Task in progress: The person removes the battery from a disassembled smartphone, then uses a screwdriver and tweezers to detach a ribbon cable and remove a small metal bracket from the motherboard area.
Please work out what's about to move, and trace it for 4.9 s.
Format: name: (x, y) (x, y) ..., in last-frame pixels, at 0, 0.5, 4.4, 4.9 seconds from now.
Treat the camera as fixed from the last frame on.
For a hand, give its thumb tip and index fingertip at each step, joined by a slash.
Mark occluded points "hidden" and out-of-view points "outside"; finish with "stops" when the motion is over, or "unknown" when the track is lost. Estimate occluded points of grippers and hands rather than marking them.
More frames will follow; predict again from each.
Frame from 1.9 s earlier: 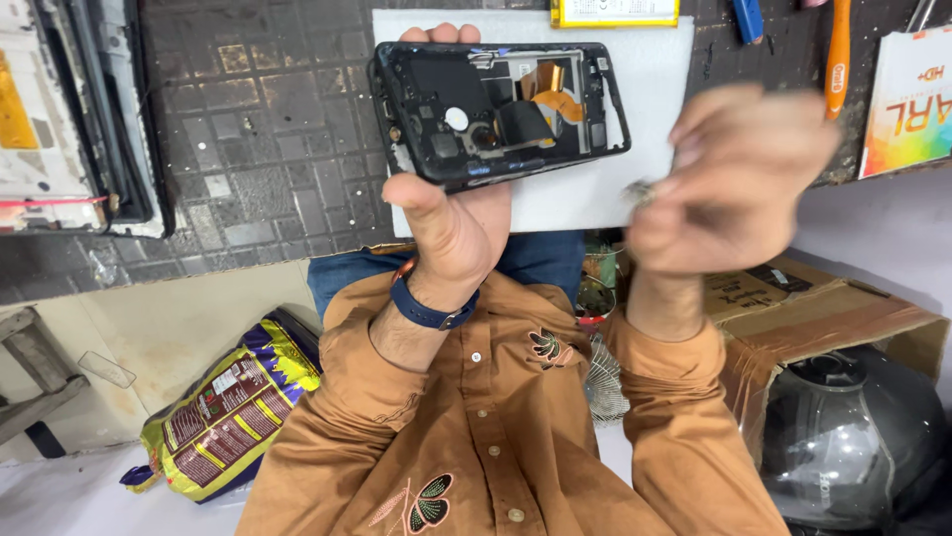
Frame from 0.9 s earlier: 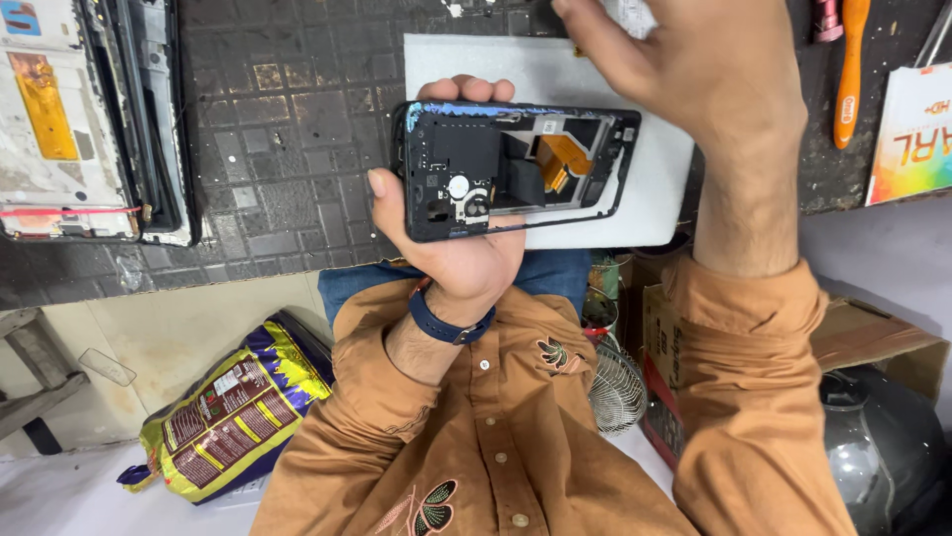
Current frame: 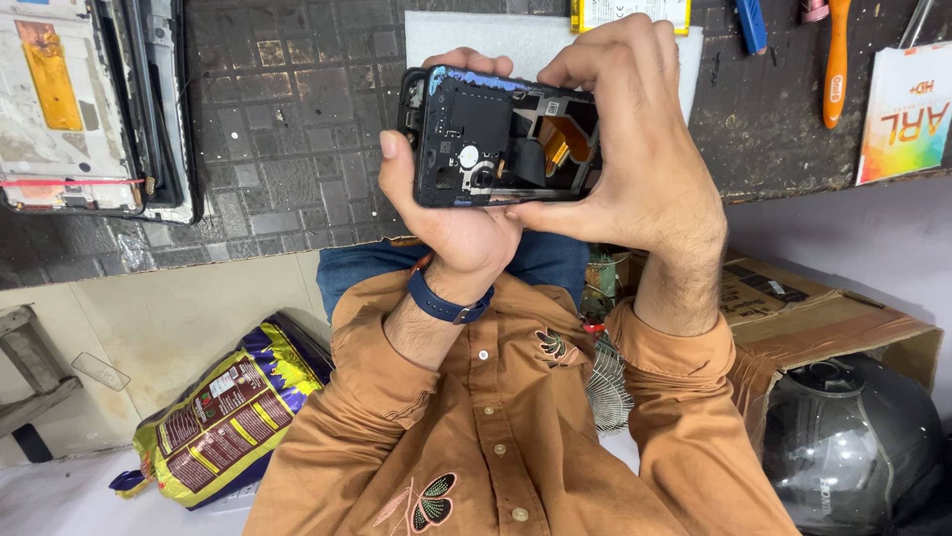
phone display assembly with orange ribbon cables: (513, 137) (495, 131) (482, 143) (542, 87)
left hand: (384, 135)/(467, 73) (391, 136)/(461, 96) (301, 142)/(410, 49) (439, 132)/(465, 54)
right hand: (510, 206)/(558, 72) (514, 207)/(596, 83) unknown

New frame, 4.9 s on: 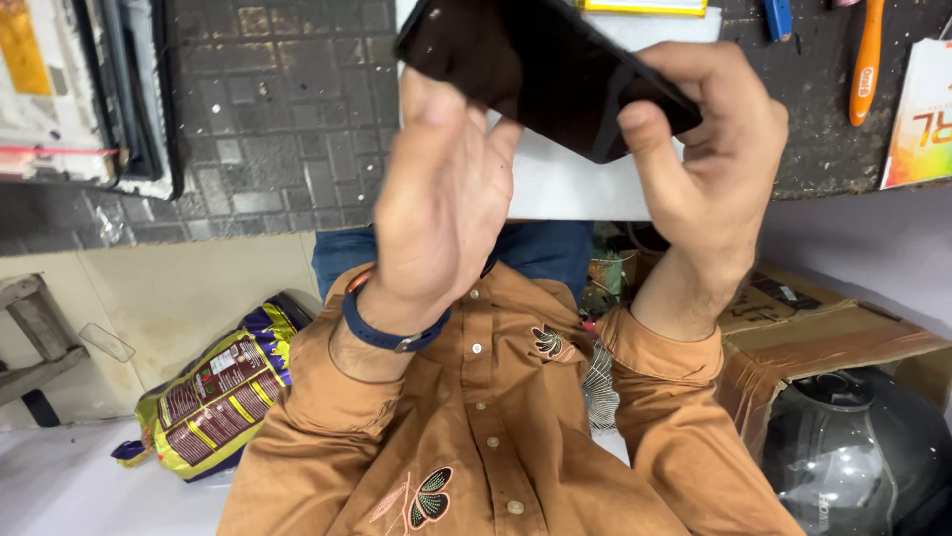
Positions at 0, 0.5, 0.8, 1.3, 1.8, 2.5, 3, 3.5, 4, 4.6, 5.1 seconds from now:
phone display assembly with orange ribbon cables: (543, 67) (568, 83) (561, 90) (562, 87) (532, 107) (525, 109) (528, 107) (533, 116) (542, 117) stops
left hand: (431, 109)/(464, 28) (448, 94)/(490, 45) (426, 91)/(483, 66) (440, 98)/(478, 55) (380, 83)/(428, 6) (431, 119)/(426, 0) (435, 120)/(424, 32) (458, 121)/(462, 67) (494, 133)/(464, 39) (511, 171)/(432, 9) (504, 178)/(439, 28)
right hand: (621, 109)/(646, 70) (650, 88)/(648, 60) (671, 81)/(642, 62) (633, 116)/(660, 73) (593, 134)/(612, 129) (559, 171)/(578, 140) (673, 115)/(666, 71) (722, 109)/(731, 85) (722, 107)/(712, 92) (725, 102)/(721, 100) (734, 105)/(731, 103)

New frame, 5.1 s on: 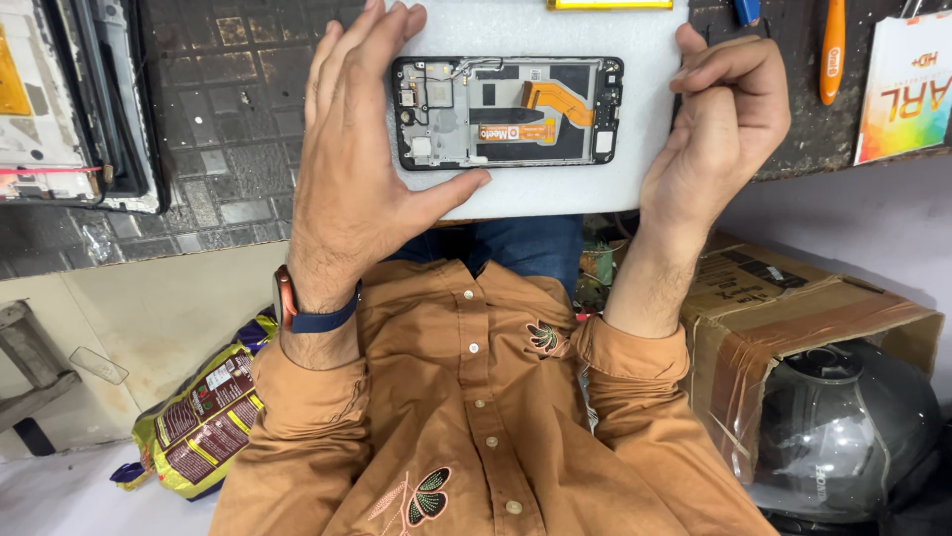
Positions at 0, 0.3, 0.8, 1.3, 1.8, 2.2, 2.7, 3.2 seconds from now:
blue utility knife: (748, 10) (748, 10) (748, 10) (748, 10) hidden hidden hidden (860, 44)
left hand: (476, 174)/(393, 25) (474, 165)/(400, 25) (439, 123)/(394, 27) (410, 103)/(374, 33) (412, 73)/(370, 16) (410, 53)/outside (467, 120)/(410, 37) (487, 173)/(435, 40)
right hand: (702, 85)/(698, 83) (702, 86)/(699, 82) outside outside outside (813, 14)/(796, 16) (880, 41)/(843, 39) (898, 55)/(868, 27)

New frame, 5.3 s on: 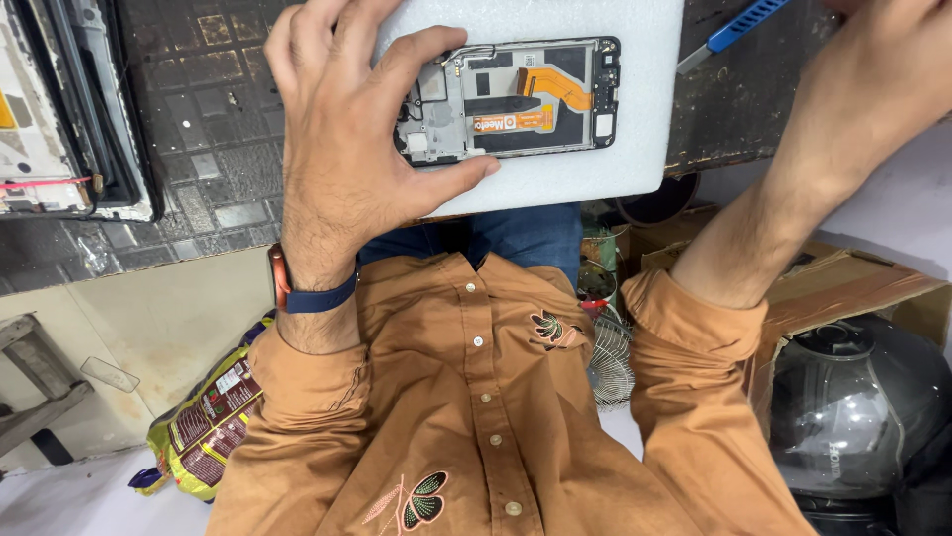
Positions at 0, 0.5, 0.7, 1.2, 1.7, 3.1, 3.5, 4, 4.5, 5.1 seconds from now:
red precision screwdriver: hidden (745, 45) (760, 72) (726, 77) (718, 87) (696, 69) (698, 84) (693, 77) stops
right hand: outside (757, 28)/outside (726, 53)/(870, 33) (677, 78)/(840, 61) (678, 81)/(826, 59) (642, 73)/(796, 34) (656, 74)/(807, 46) (652, 73)/(801, 47) (657, 80)/(797, 46) (653, 79)/(808, 45)

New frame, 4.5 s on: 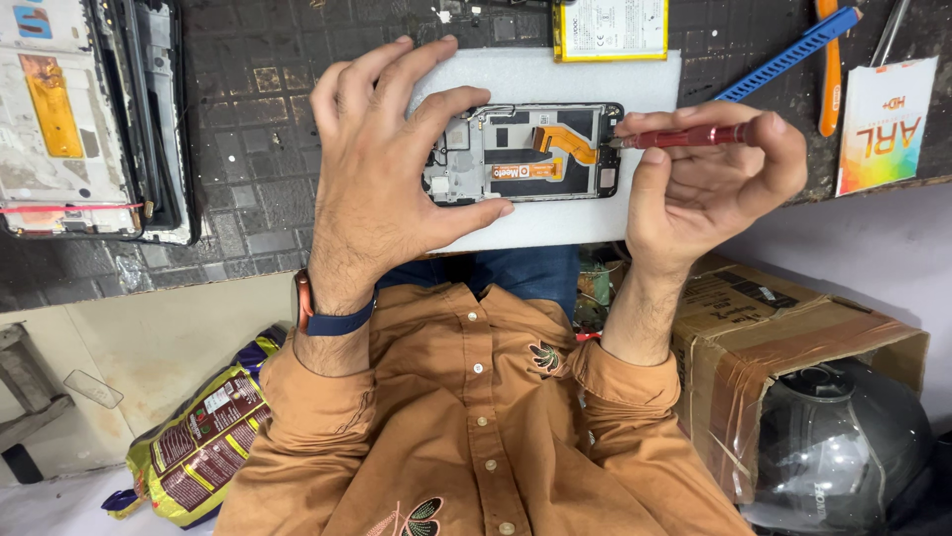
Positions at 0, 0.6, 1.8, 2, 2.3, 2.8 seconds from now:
red precision screwdriver: (690, 137) (688, 139) (697, 140) (692, 146) (694, 127) (708, 126)
right hand: (652, 141)/(770, 126) (648, 139)/(782, 122) (645, 129)/(784, 134) (646, 143)/(772, 141) (655, 140)/(794, 136) (658, 125)/(825, 117)

